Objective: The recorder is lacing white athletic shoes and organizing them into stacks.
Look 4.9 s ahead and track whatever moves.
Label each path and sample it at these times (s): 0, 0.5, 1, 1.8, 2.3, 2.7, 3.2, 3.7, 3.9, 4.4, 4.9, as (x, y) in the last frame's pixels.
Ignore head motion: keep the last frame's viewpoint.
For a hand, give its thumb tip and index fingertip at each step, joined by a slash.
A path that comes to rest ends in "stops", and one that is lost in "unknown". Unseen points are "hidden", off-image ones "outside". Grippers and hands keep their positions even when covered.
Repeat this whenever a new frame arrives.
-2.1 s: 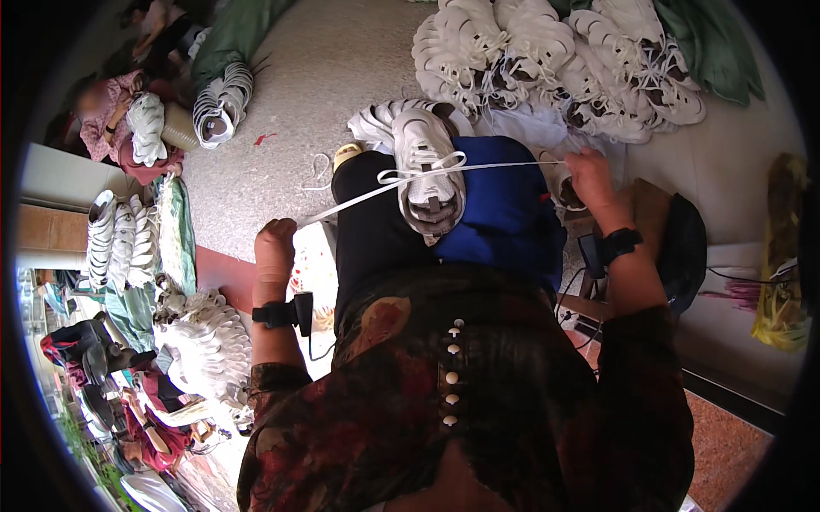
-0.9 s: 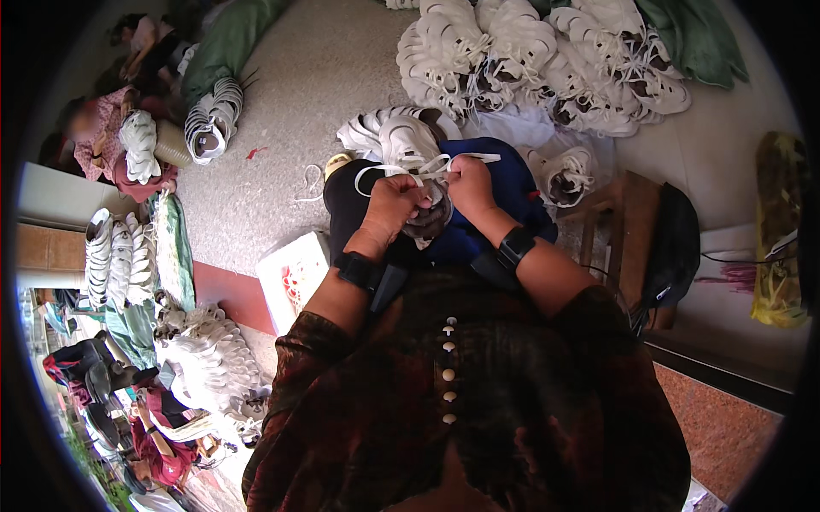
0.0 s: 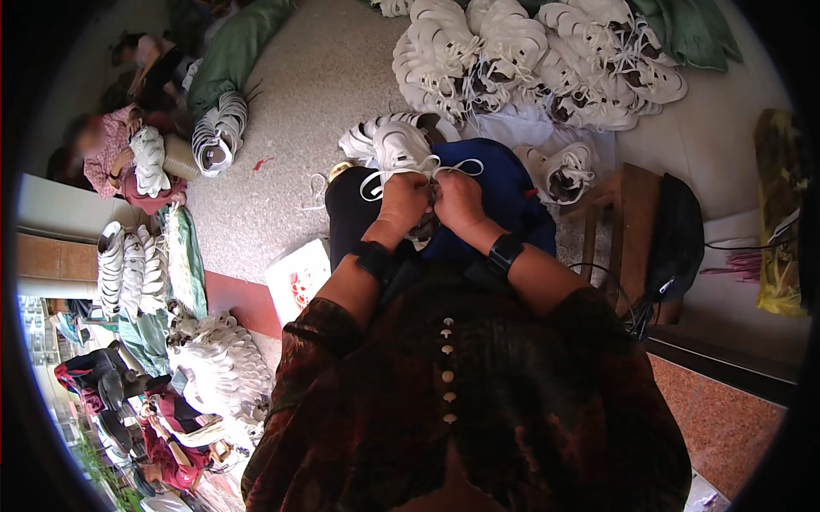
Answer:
white athletic shoe upper: (413, 177) (412, 181) (404, 184) (407, 175) (402, 171) (399, 169) (404, 176) (428, 154) (430, 146) (471, 124) (403, 182)
white athletic shoe upper: hidden hidden hidden hidden hidden hidden hidden (390, 186) (390, 186) (389, 179) (304, 158)
white shoelace: (418, 170) (415, 175) (385, 193) (411, 177) (417, 176) (426, 162) (419, 175) hidden hidden hidden (401, 168)
left hand: (426, 189)/(429, 192) (417, 196)/(414, 197) (325, 186)/(326, 187) (386, 187)/(384, 186) (393, 190)/(392, 188) (407, 201)/(401, 194) (392, 202)/(382, 176) (362, 197)/(359, 184) (368, 198)/(367, 189) (426, 223)/(422, 201) (318, 183)/(305, 174)
right hand: (438, 190)/(440, 186) (439, 190)/(443, 188) (409, 187)/(408, 190) (410, 199)/(405, 197) (411, 199)/(404, 192) (409, 196)/(408, 187) (434, 231)/(428, 226) (458, 187)/(456, 170) (462, 185)/(461, 168) (487, 144)/(497, 130) (427, 217)/(415, 203)

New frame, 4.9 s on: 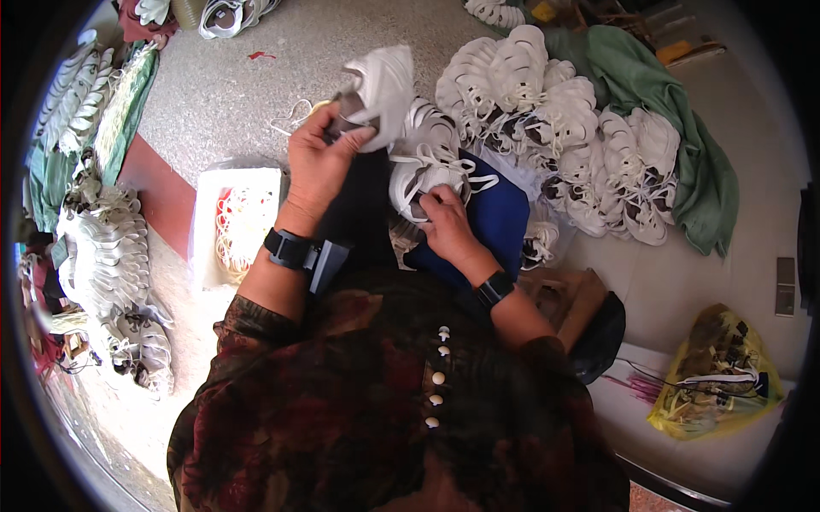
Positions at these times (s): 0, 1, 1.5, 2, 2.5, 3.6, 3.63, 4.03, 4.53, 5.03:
white athletic shoe upper: (377, 96) (441, 167) (436, 174) stops
white shoelace: hidden hidden hidden hidden (270, 203) (370, 204) (369, 204) (341, 203) (339, 193) (334, 183)
left hand: (370, 132)/(360, 111) (440, 174)/(437, 151) (288, 189)/(286, 176) (270, 235)/(276, 224) (313, 190)/(315, 186) (245, 183)/(236, 180) (260, 180)/(251, 175) (490, 219)/(483, 193) (462, 209)/(463, 197) (429, 172)/(428, 172)
right hand: (426, 223)/(427, 206) (446, 188)/(462, 166) (514, 198)/(521, 191) (519, 201)/(526, 196) (504, 192)/(514, 179) (502, 227)/(498, 231) (488, 226)/(486, 230) (463, 220)/(463, 217) (463, 201)/(464, 205) (467, 173)/(471, 176)

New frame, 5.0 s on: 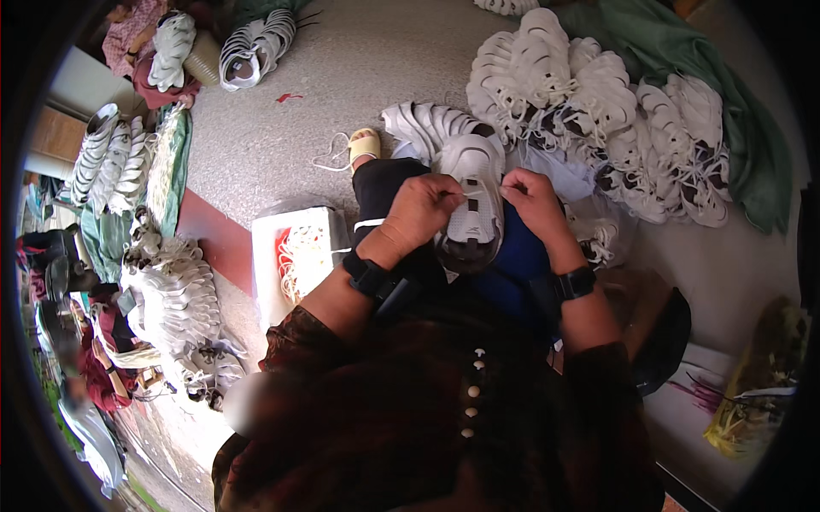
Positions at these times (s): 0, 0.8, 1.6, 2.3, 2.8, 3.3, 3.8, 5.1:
white shoelace: (368, 224) (371, 206) (377, 196) (378, 191) (457, 179) (478, 183) (464, 176) (473, 180)
left hand: (459, 199)/(459, 198) (451, 179)/(450, 179) (455, 177)/(455, 176) (457, 180)/(454, 175) (432, 182)/(430, 177) (235, 201)/(235, 204) (200, 271)/(198, 274) (470, 192)/(467, 194)
right hand: (501, 190)/(507, 193) (467, 184)/(479, 180) (474, 183)/(485, 177) (485, 181)/(485, 178) (493, 181)/(491, 177) (725, 252)/(725, 251) (637, 223)/(639, 226) (476, 189)/(483, 189)

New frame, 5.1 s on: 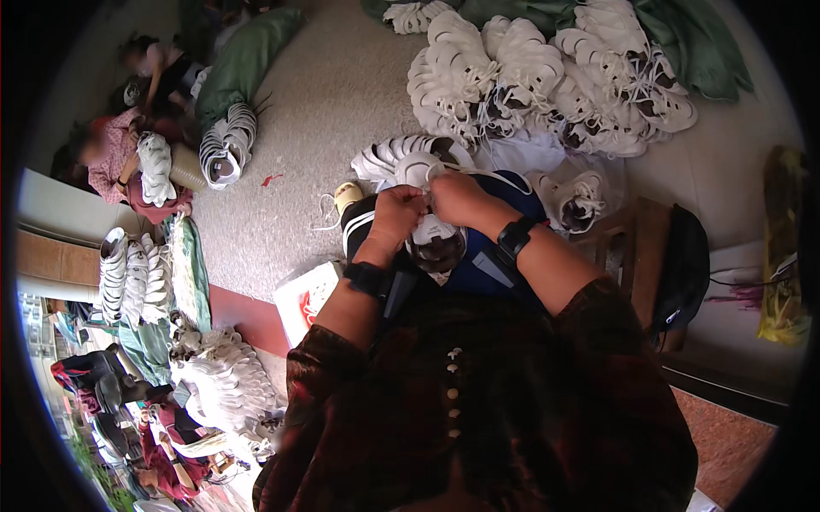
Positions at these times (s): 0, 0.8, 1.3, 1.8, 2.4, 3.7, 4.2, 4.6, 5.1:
white shoelace: (429, 189) (434, 188) (411, 195) (417, 192) (421, 189) (441, 173) (439, 183) (430, 193) (427, 196)
left hand: (428, 200)/(427, 203) (426, 201)/(420, 203) (400, 205)/(394, 206) (409, 192)/(405, 189) (414, 189)/(409, 193) (433, 207)/(426, 205) (426, 203)/(422, 202) (425, 192)/(425, 195) (426, 198)/(428, 193)
right hand: (436, 196)/(442, 193) (442, 192)/(442, 191) (426, 199)/(425, 195) (427, 201)/(422, 189) (429, 192)/(425, 191) (475, 138)/(471, 143) (441, 174)/(437, 171) (431, 193)/(428, 200) (435, 205)/(437, 208)

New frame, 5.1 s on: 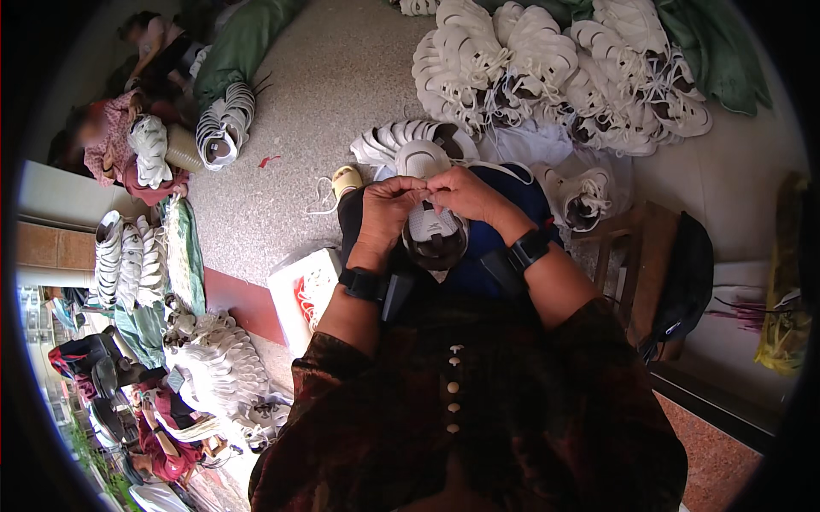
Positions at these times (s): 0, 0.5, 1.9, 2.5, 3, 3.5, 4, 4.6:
white athletic shoe upper: (432, 211) (432, 200) (438, 191) (432, 187) (429, 195) (430, 191) stops
white shoelace: (425, 189) (419, 176) (423, 299) (384, 338) (426, 253) (427, 256) (431, 253) (435, 249)
left hand: (424, 191)/(426, 186) (428, 225)/(429, 216) (412, 165)/(414, 172) (455, 223)/(446, 223) (459, 242)/(445, 238) (461, 240)/(450, 236) (464, 236)/(454, 233) (464, 235)/(456, 232)
right hand: (433, 199)/(435, 202) (427, 113)/(428, 125) (699, 344)/(630, 254) (317, 229)/(297, 182) (439, 177)/(448, 177) (439, 171)/(441, 175) (443, 174)/(448, 172) (437, 164)/(442, 168)

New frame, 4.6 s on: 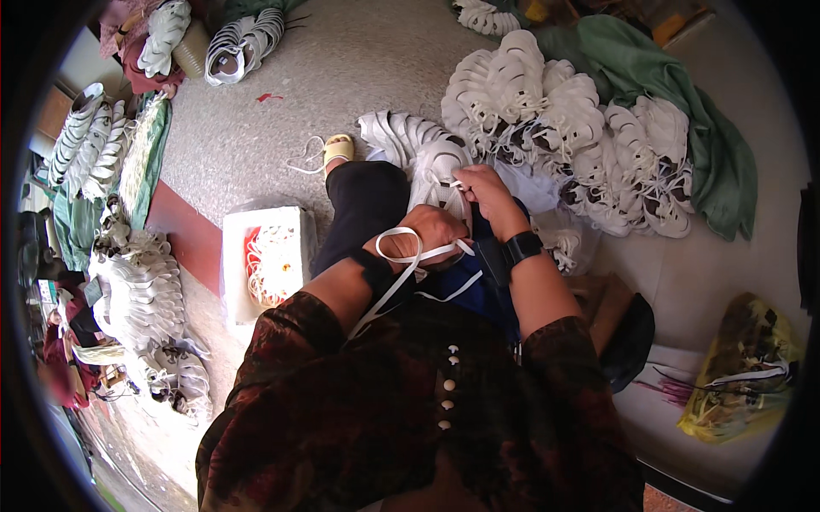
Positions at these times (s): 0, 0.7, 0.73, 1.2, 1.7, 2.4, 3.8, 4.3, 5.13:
white athletic shoe upper: (439, 191) (430, 190) (429, 190) (427, 190) (437, 195) (439, 205) stops
white shoelace: (422, 250) (426, 254) (425, 254) (426, 256) (427, 252) (435, 275) (443, 193) stops
left hand: (463, 246)/(456, 241) (455, 252)/(454, 240) (455, 253)/(454, 240) (455, 257)/(449, 241) (472, 251)/(455, 250) (497, 287)/(478, 279) (224, 229)/(231, 249) (395, 177)/(389, 170) (413, 186)/(407, 185)
right hand: (456, 173)/(458, 177) (433, 174)/(434, 173) (434, 171)/(434, 170) (437, 166)/(430, 162) (438, 157)/(436, 167) (467, 192)/(464, 191) (580, 236)/(572, 248) (476, 210)/(475, 200) (469, 207)/(468, 210)

